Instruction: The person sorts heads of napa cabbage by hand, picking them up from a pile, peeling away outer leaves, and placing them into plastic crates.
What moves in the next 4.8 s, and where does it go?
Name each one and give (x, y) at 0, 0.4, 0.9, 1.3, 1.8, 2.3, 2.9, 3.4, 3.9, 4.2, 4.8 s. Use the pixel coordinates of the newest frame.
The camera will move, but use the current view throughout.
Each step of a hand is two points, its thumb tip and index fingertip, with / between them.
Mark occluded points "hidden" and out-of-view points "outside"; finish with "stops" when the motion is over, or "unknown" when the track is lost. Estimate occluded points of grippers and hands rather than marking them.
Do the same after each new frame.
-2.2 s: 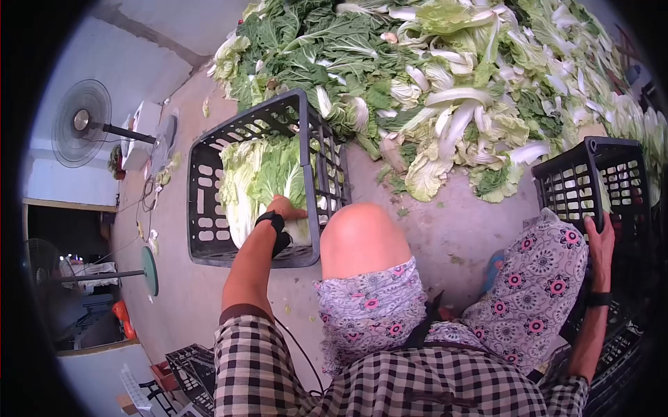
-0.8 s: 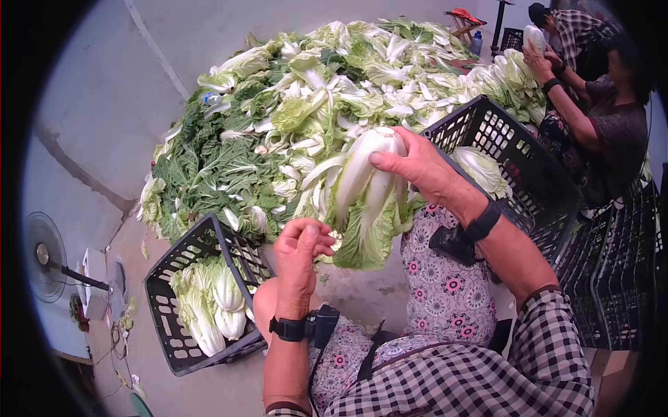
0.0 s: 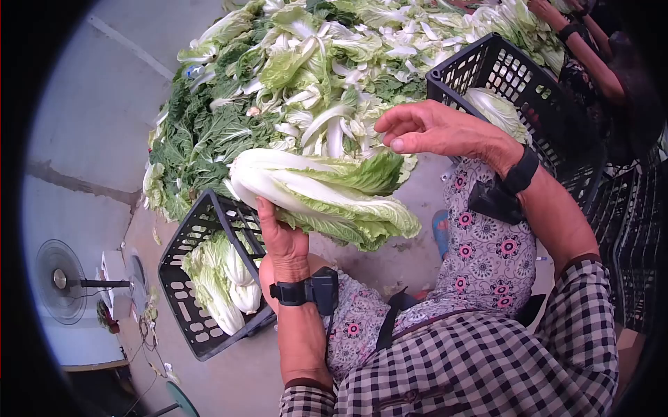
napa cabbage with loose green leaves: (318, 195) (343, 202) (366, 202) (370, 205) (332, 204) (339, 202) (351, 214) (270, 242) (551, 61) (533, 99) (499, 105)
large outer cabbage leaf: hidden hidden hidden hidden hidden (350, 183) (404, 43) (401, 153) stops
left hand: (256, 196)/(266, 175) (297, 193)/(299, 170) (338, 198)/(331, 160) (348, 202)/(342, 169) (271, 184)/(287, 165) (321, 193)/(296, 164) (304, 212)/(297, 172) (174, 282)/(196, 163) (230, 254)/(213, 237) (264, 282)/(253, 272) (271, 277)/(258, 267)
right hand: (394, 146)/(380, 129) (380, 172)/(365, 147) (373, 173)/(356, 154) (366, 165)/(355, 157) (362, 157)/(356, 151) (360, 193)/(357, 168) (393, 55)/(387, 22) (362, 271)/(296, 157) (569, 74)/(579, 41) (546, 95)/(549, 67) (481, 132)/(478, 102)

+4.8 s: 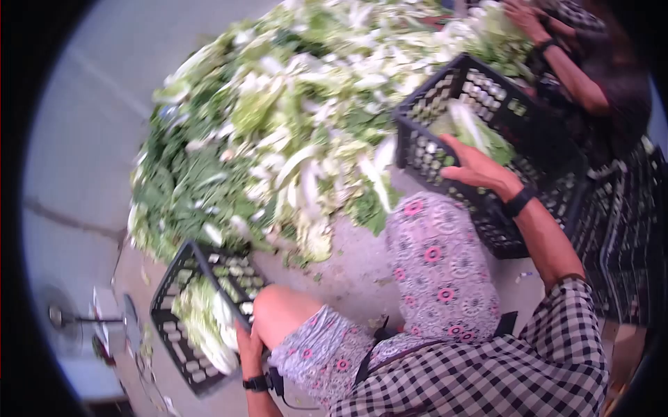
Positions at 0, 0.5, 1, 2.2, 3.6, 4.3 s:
slim napa cabbage: (226, 307) (226, 307) (225, 308) (254, 239) (344, 141) (249, 248)
left hand: (258, 321)/(244, 311) (216, 331)/(217, 326) (233, 317)/(228, 325) (252, 284)/(206, 243) (147, 298)/(137, 279) (226, 292)/(218, 243)
right hand: (447, 171)/(444, 137) (441, 165)/(442, 141) (442, 163)/(449, 139) (372, 231)/(342, 158) (375, 174)/(359, 95) (328, 289)/(280, 203)

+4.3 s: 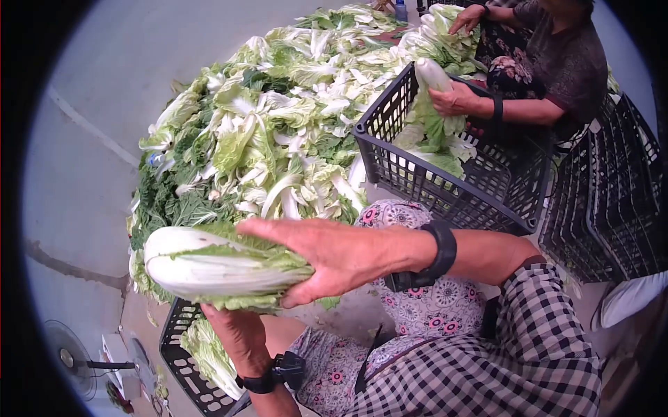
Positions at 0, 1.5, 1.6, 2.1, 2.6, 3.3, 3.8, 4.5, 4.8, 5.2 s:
slim napa cabbage: (230, 266) (432, 140) stops
large pale napa cabbage: (201, 366) (201, 366) (201, 366) (201, 366) (201, 366) (205, 368) (174, 371) (192, 289) (243, 286) (234, 290)
left hand: (210, 300)/(205, 265) (226, 343)/(223, 334) (240, 351)/(233, 342) (202, 357)/(201, 354) (212, 375)/(210, 380) (231, 384)/(215, 385) (193, 381)/(195, 382) (179, 306)/(197, 284) (204, 298)/(246, 273) (275, 309)/(219, 271)
right hand: (290, 289)/(240, 218) (421, 139)/(418, 126) (411, 163)/(408, 143) (409, 164)/(412, 147) (412, 161)/(417, 149) (417, 162)/(425, 146) (415, 160)/(422, 144) (313, 265)/(251, 198) (298, 308)/(219, 270) (239, 325)/(219, 218)

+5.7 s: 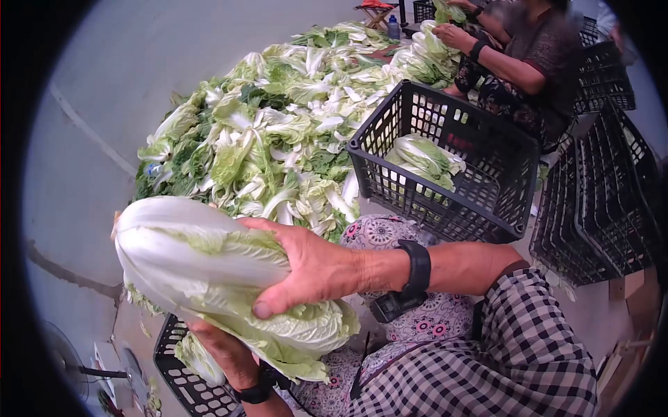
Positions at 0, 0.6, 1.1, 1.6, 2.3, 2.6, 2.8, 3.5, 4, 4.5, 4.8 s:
large pale napa cabbage: (230, 279) (489, 96) (430, 155) (413, 169) (416, 160) (417, 156) (417, 156) (417, 156) (417, 156) hidden hidden
left hand: (194, 331)/(190, 284) (247, 359)/(237, 350) (248, 358)/(239, 349) (249, 356)/(239, 350) (253, 349)/(245, 353) (252, 352)/(259, 358) (238, 347)/(221, 341) (256, 368)/(241, 359) (240, 360)/(223, 356) (196, 368)/(200, 369) (231, 372)/(227, 381)
right hand: (265, 317)/(229, 233) (500, 106)/(504, 85) (434, 156)/(435, 129) (408, 166)/(413, 158) (438, 178)/(438, 160) (424, 198)/(421, 179) (424, 202)/(421, 189) (424, 201)/(425, 194) (429, 195)/(428, 190) (425, 195)/(424, 186) (431, 187)/(425, 190)

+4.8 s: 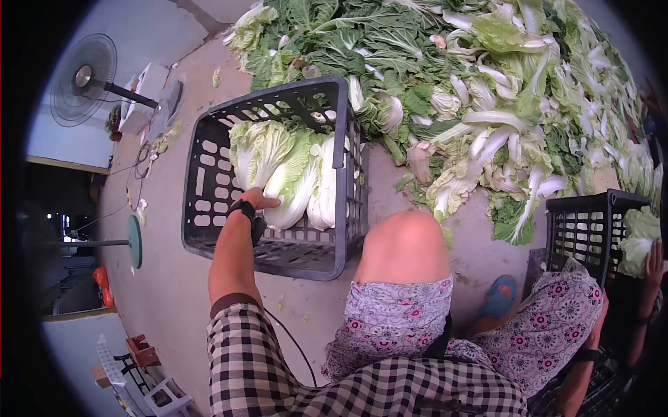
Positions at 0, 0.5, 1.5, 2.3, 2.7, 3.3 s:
smooth white napa cabbage: (324, 188) (324, 188) (334, 186) (284, 153) (348, 152) (617, 330)
left hand: (281, 203)/(263, 205) (324, 186)/(305, 192) (335, 197)/(329, 206) (251, 165)/(290, 169) (265, 191)/(348, 195) (512, 381)/(523, 290)
right hand: (596, 289)/(591, 284) (596, 291)/(592, 284) (590, 287)/(590, 283) (591, 288)/(595, 282) (605, 295)/(631, 264) unknown

